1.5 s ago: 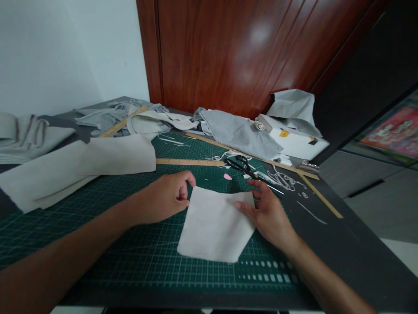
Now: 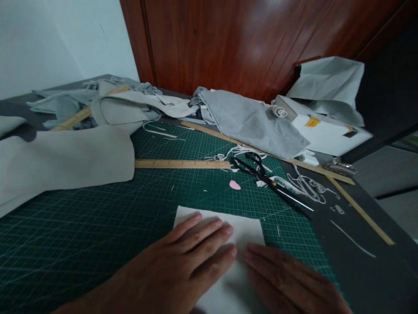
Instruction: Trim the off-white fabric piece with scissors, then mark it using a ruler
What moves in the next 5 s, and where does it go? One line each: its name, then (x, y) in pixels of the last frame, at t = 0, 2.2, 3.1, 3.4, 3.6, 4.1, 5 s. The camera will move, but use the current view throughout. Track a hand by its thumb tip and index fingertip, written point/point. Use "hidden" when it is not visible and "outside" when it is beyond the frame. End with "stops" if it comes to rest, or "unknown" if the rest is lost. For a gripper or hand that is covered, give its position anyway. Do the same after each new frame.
short wooden ruler: (182, 164) (182, 164) (182, 164) (182, 164) (182, 164) (182, 164) (171, 166)
right hand: (254, 292)/(239, 265) (258, 217)/(258, 219) (259, 218)/(263, 215) (259, 218)/(264, 215) (258, 217)/(262, 215) (259, 218)/(264, 217) (195, 170)/(192, 166)

